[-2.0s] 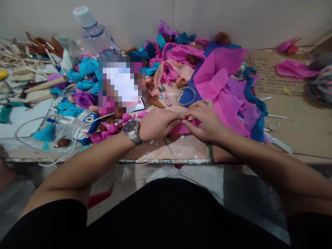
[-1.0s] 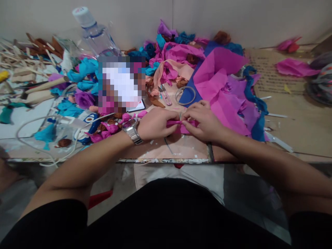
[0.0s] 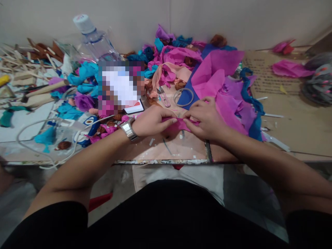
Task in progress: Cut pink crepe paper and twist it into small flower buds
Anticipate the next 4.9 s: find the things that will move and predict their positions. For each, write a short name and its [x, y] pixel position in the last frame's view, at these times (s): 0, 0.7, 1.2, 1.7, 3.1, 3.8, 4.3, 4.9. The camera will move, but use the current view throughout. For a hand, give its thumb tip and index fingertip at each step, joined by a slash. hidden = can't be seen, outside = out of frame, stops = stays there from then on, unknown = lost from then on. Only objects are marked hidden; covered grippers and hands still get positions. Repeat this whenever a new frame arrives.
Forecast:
small piece of pink crepe paper: [179, 124] [174, 115] [178, 130] [178, 129] [172, 133] stops
left hand: [177, 120]/[174, 125] [165, 92]/[167, 100] [175, 126]/[176, 127] [181, 126]/[175, 131] [180, 126]/[172, 133] [178, 124]/[173, 131] [180, 122]/[175, 130] [180, 121]/[175, 128]
right hand: [184, 119]/[183, 122] [190, 116]/[190, 119] [184, 125]/[183, 127] [181, 124]/[180, 125] [182, 124]/[180, 124] [180, 123]/[179, 124] stops

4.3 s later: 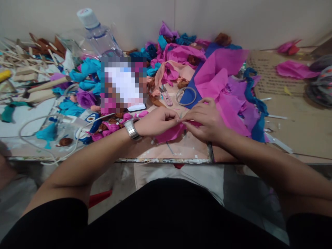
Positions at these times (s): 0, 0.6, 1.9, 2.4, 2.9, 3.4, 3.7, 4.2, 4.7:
small piece of pink crepe paper: [173, 132] [174, 131] [182, 124] [182, 124] [182, 124] [187, 122] [183, 124] [181, 126] [178, 127]
left hand: [183, 121]/[177, 129] [183, 121]/[177, 127] [182, 122]/[180, 124] [178, 123]/[178, 124] [182, 121]/[180, 125] [181, 124]/[181, 124] [184, 123]/[179, 126] [183, 125]/[179, 129] [178, 127]/[179, 129]

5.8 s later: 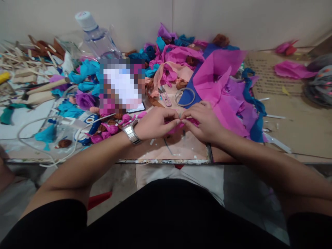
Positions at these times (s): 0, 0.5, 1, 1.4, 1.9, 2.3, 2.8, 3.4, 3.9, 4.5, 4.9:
small piece of pink crepe paper: [179, 126] [183, 125] [183, 124] [183, 122] [182, 122] [182, 120] [183, 123] [181, 125] [181, 123] [181, 116] [182, 122]
left hand: [182, 121]/[179, 127] [180, 122]/[181, 122] [180, 121]/[181, 121] [181, 120]/[181, 122] [183, 121]/[182, 124] [183, 120]/[184, 121] [184, 123]/[183, 126] [185, 121]/[182, 129] [183, 122]/[181, 127] [177, 103]/[171, 111] [183, 122]/[180, 123]
right hand: [182, 121]/[182, 121] [184, 121]/[183, 122] [185, 120]/[184, 121] [184, 120]/[184, 119] [183, 119]/[183, 120] [184, 117]/[184, 119] [183, 120]/[182, 121] [184, 121]/[182, 123] [183, 119]/[184, 121] [189, 116]/[191, 118] [184, 120]/[185, 121]

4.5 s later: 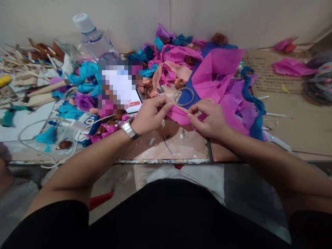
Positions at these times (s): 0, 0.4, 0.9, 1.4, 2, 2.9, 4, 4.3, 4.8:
small piece of pink crepe paper: [179, 116] [181, 122] [181, 124] [181, 125] [180, 125] [180, 124] [177, 128] [177, 127] [179, 125]
left hand: [176, 103]/[170, 111] [181, 122]/[179, 123] [184, 125]/[180, 128] [188, 121]/[181, 130] [186, 121]/[178, 128] [183, 126]/[179, 127] [186, 120]/[182, 132] [182, 122]/[175, 129] [182, 122]/[176, 129]
right hand: [187, 115]/[190, 117] [183, 120]/[184, 121] [183, 121]/[181, 122] stops

